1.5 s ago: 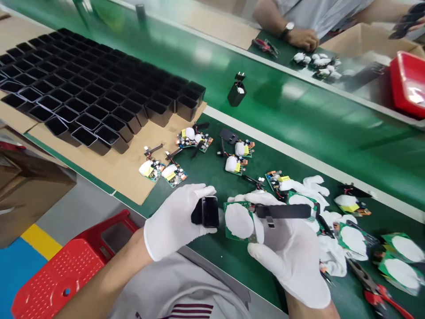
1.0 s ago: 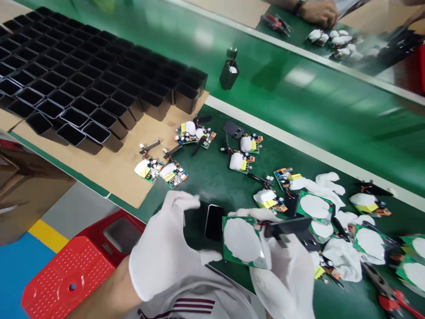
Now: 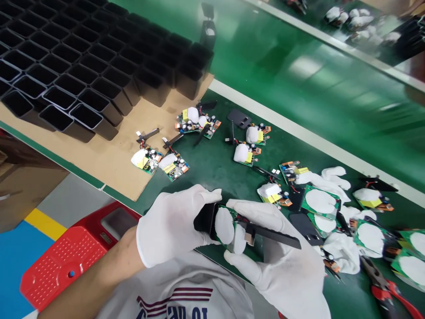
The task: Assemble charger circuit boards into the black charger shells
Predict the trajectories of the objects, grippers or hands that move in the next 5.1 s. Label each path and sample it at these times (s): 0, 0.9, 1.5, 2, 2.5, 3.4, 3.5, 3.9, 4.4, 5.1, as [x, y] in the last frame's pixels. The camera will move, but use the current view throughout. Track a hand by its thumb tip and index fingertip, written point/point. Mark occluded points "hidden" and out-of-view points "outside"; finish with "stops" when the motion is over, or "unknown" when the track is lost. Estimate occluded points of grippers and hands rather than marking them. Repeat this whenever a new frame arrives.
black charger shell: [207, 221] [207, 220] [207, 220] [192, 235] [115, 201] [90, 179] [90, 177] [90, 176] [101, 170] [117, 165]
circuit board with black plug cover: [227, 226] [222, 225] [219, 224] [193, 246] [117, 201] [93, 175] [94, 170] [92, 169] [105, 164] [119, 164]
left hand: [211, 231]/[220, 196] [209, 229]/[221, 196] [206, 227]/[222, 199] [192, 233]/[198, 205] [132, 205]/[104, 173] [95, 176]/[67, 163] [98, 171]/[80, 163] [108, 181]/[76, 169] [111, 175]/[95, 161] [124, 173]/[93, 155]
right hand: [221, 243]/[232, 208] [218, 240]/[228, 204] [209, 234]/[221, 198] [187, 272]/[208, 230] [123, 202]/[111, 192] [111, 191]/[69, 174] [111, 186]/[85, 172] [105, 184]/[74, 169] [116, 178]/[99, 164] [118, 174]/[116, 153]

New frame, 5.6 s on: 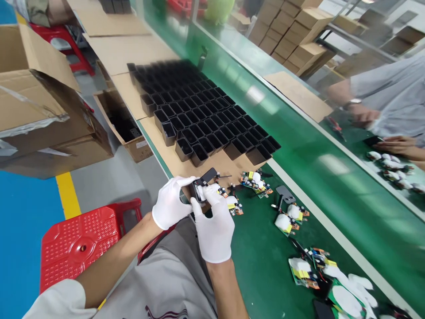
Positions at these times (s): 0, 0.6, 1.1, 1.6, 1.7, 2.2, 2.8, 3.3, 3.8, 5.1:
left hand: [192, 195]/[194, 180] [192, 195]/[195, 181] [194, 195]/[195, 181] [197, 196]/[197, 181] [200, 198]/[196, 181] [199, 197]/[197, 181] [192, 196]/[198, 180] [195, 197]/[198, 180] [193, 196]/[197, 182] [201, 199]/[199, 181]
right hand: [198, 197]/[203, 187] [198, 197]/[203, 188] [198, 197]/[204, 191] [199, 196]/[207, 191] [200, 196]/[213, 190] [202, 197]/[214, 190] [200, 199]/[202, 185] [200, 198]/[204, 187] [201, 199]/[200, 188] [208, 194]/[204, 186]

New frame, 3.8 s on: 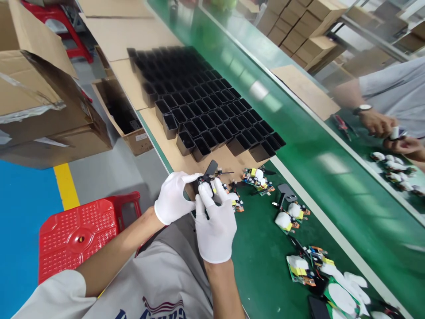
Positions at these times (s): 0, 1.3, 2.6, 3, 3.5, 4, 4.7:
black charger shell: [203, 186] [202, 188] [221, 237] [208, 270] outside outside outside
circuit board with black plug cover: [207, 185] [206, 188] [237, 225] [223, 269] outside outside outside
left hand: [194, 192]/[198, 177] [202, 195]/[201, 176] [225, 256]/[238, 223] [223, 288]/[218, 258] outside outside outside
right hand: [203, 195]/[202, 184] [210, 191]/[206, 182] [228, 241]/[234, 222] outside outside outside outside

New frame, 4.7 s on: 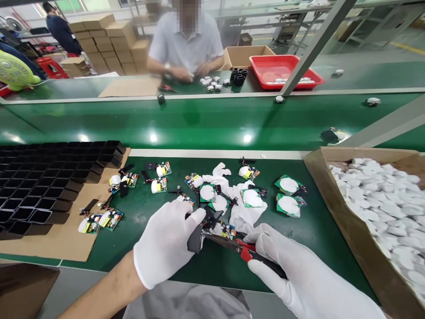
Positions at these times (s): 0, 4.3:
left hand: [188, 227]/[200, 213] outside/[8, 246]
right hand: [246, 255]/[238, 251] [81, 230]/[91, 210]

